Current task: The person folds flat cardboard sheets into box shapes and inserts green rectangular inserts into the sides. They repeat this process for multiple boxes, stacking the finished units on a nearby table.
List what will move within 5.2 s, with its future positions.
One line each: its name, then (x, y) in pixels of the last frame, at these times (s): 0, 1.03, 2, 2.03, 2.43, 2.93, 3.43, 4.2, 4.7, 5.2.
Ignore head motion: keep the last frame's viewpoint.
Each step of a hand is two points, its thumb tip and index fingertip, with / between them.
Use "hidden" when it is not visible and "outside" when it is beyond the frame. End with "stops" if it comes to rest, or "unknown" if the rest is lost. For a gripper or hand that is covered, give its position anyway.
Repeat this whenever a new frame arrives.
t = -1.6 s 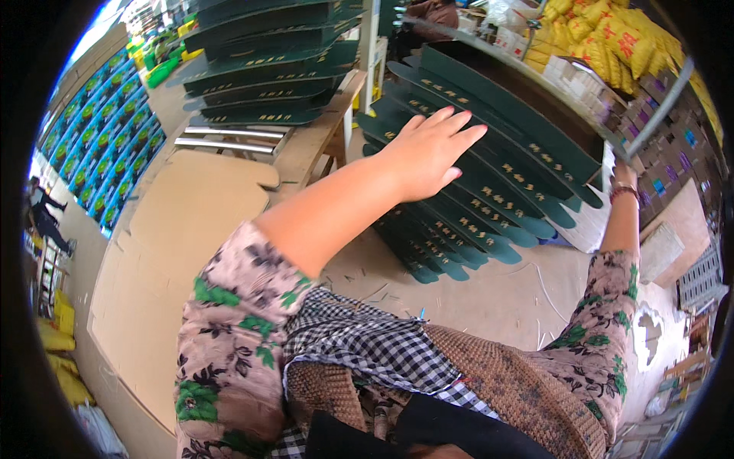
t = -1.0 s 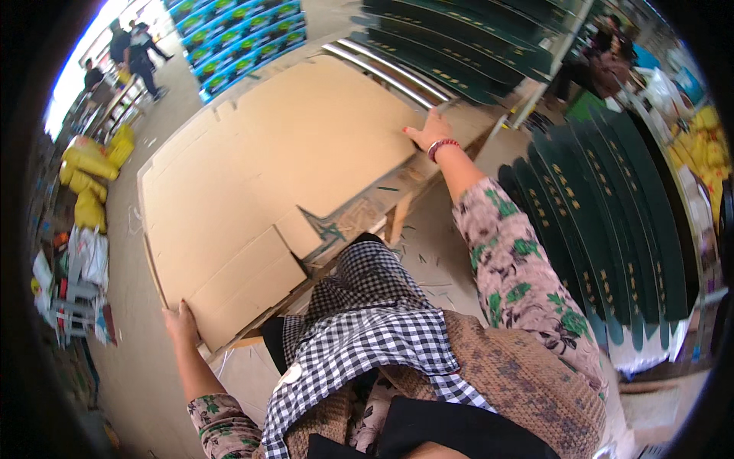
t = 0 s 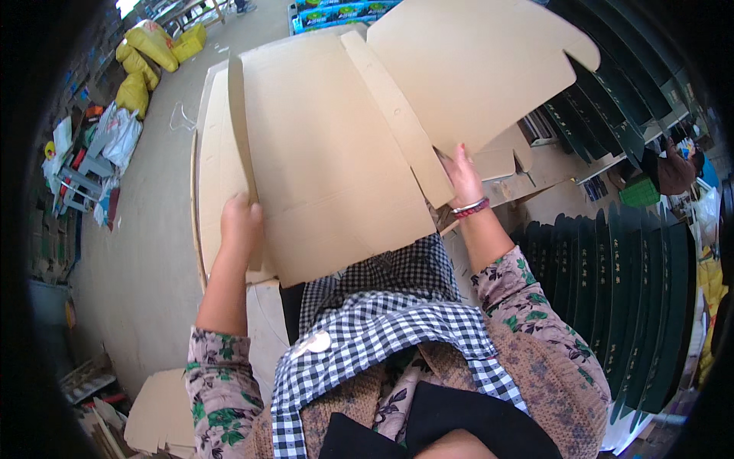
green and brown cardboard box: (350, 149) (362, 165) (353, 130) (354, 133) (352, 141) (315, 140) (351, 159) (360, 152) (358, 131) (358, 139)
left hand: (252, 204)/(248, 201) (302, 254)/(305, 215) (317, 210)/(312, 186) (317, 213)/(313, 193) (309, 228)/(307, 225) (378, 237)/(400, 225) (270, 175)/(276, 164) (328, 251)/(330, 208) (330, 163)/(320, 164) (319, 217)/(322, 207)
right hand: (455, 147)/(436, 141) (452, 153)/(440, 148) (417, 203)/(420, 186) (414, 200)/(413, 182) (410, 197)/(403, 194) (345, 201)/(338, 183) (462, 187)/(443, 179) (428, 174)/(437, 172) (431, 158)/(434, 139) (421, 202)/(413, 199)

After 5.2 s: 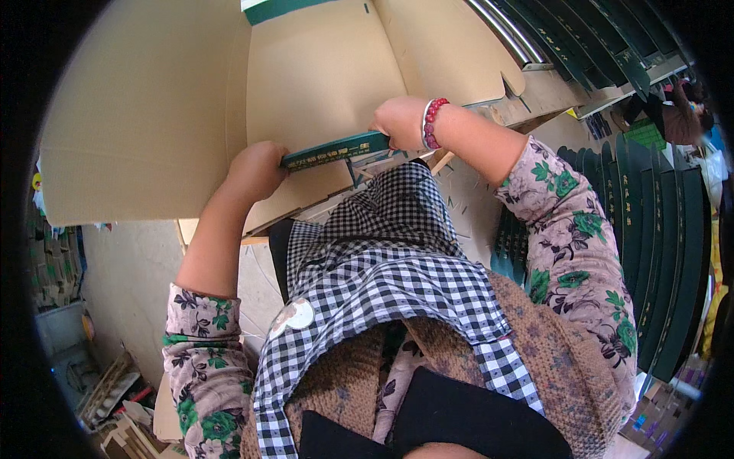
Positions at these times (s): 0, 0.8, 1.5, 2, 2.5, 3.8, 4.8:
green and brown cardboard box: (310, 80) (397, 100) (715, 231) (715, 291) hidden hidden hidden
green and brown cardboard box: (447, 57) (447, 57) (447, 57) (447, 57) (447, 57) (282, 54) (301, 77)
left hand: (280, 175)/(284, 163) (224, 142)/(226, 124) unknown
right hand: (396, 143)/(387, 141) (496, 168)/(504, 127) unknown

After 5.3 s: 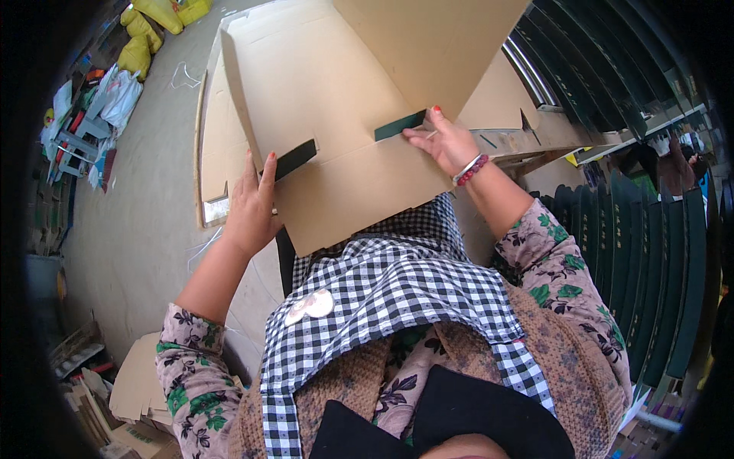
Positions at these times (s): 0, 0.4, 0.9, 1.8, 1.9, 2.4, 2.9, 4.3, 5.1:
green and brown cardboard box: (338, 103) (330, 61) (334, 70) (257, 85) (273, 108) (334, 78) (366, 79) (367, 65) (374, 87)
left hand: (266, 209)/(271, 155) (269, 128)/(252, 139) (288, 170)/(286, 162) (284, 161)/(304, 127) (222, 135)/(238, 103) (282, 119)/(283, 113) (328, 210)/(338, 150) (303, 160)/(311, 131) (300, 169)/(307, 162)
right hand: (436, 103)/(420, 107) (449, 113)/(434, 115) (404, 133)/(396, 132) (333, 158)/(316, 154) (392, 155)/(377, 161) (435, 120)/(446, 116) (425, 120)/(434, 119) (412, 158)/(397, 131) (414, 178)/(408, 163)

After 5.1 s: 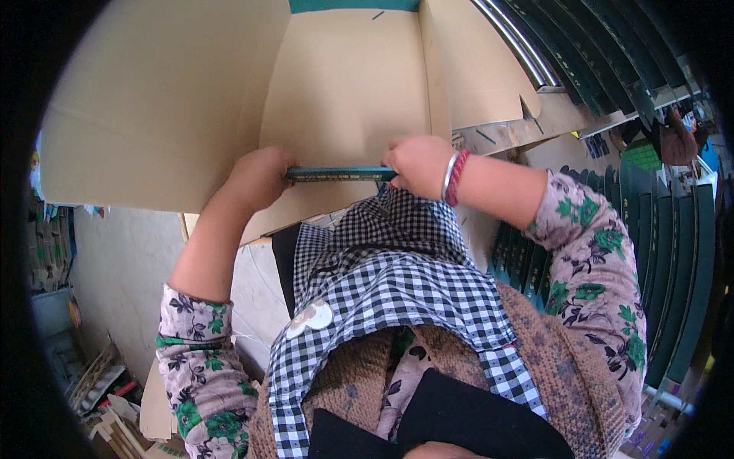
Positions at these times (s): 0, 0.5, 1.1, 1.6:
green and brown cardboard box: (333, 98) (335, 93) (363, 118) (403, 135)
left hand: (285, 181)/(291, 174) (266, 188)/(268, 180) (212, 157)/(206, 129) unknown
right hand: (395, 177)/(388, 163) (363, 211)/(374, 201) (475, 196)/(479, 156) (518, 191)/(519, 159)

